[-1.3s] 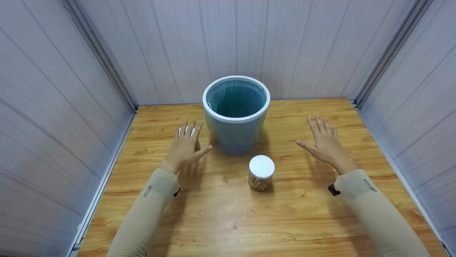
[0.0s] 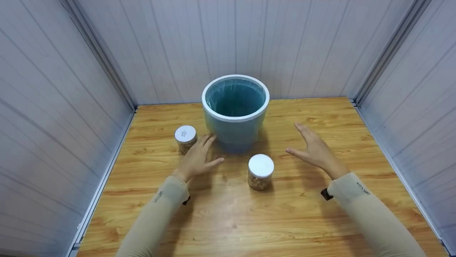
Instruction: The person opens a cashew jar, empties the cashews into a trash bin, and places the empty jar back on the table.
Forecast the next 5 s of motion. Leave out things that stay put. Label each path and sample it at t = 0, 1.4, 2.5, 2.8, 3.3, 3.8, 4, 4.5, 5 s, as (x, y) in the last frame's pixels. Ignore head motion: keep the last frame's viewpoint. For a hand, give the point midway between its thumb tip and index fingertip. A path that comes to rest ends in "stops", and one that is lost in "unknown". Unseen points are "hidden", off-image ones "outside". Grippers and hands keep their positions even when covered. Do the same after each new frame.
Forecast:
clear plastic cashew jar: (260, 177) (260, 177) (260, 177) (260, 177) (259, 177) (259, 177) (258, 176) (257, 171) (256, 166)
white jar lid: (261, 165) (261, 165) (261, 165) (261, 165) (260, 165) (261, 165) (262, 164) (265, 159) (266, 156)
left hand: (217, 145) (228, 155) (233, 159) (234, 160) (235, 162) (238, 162) (239, 162) (241, 161) (245, 161)
right hand: (288, 135) (275, 145) (264, 157) (260, 160) (256, 165) (256, 165) (257, 164) (259, 159) (260, 156)

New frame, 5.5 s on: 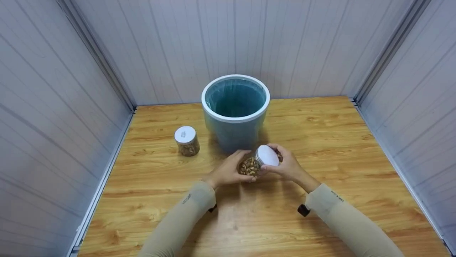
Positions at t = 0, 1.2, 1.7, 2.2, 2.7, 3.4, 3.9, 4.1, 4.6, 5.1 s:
right hand: (262, 155) (259, 153) (256, 150) (253, 149) (252, 150) (252, 152) (255, 151) (255, 154) (257, 157) (256, 154)

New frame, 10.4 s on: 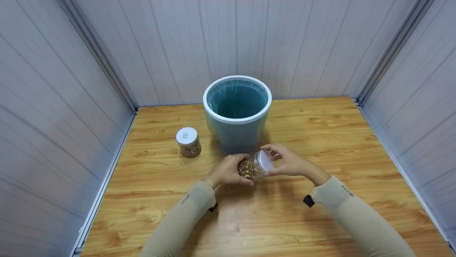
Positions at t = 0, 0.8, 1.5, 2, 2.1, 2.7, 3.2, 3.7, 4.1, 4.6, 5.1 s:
white jar lid: (265, 161) (273, 155) (285, 152) (292, 149) (293, 149) (302, 148) (309, 148) (312, 151) (312, 155) (311, 158) (310, 159)
right hand: (260, 160) (267, 154) (279, 150) (287, 148) (288, 147) (296, 145) (303, 146) (308, 149) (307, 152) (306, 156) (305, 157)

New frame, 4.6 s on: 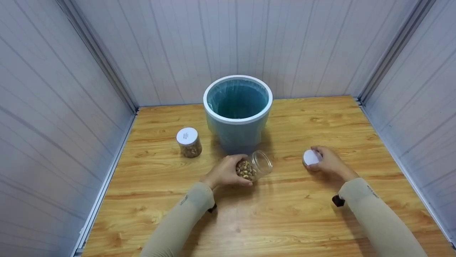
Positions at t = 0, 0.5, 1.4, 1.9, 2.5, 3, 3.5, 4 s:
clear plastic cashew jar: (253, 166) (252, 166) (250, 163) (248, 162) (246, 159) (244, 157) (241, 153) (238, 150)
left hand: (248, 168) (248, 168) (244, 165) (243, 163) (242, 163) (240, 160) (236, 156) (233, 153)
right hand: (307, 155) (307, 157) (306, 158) (308, 154) (307, 144) (306, 138) (300, 130) (293, 120)

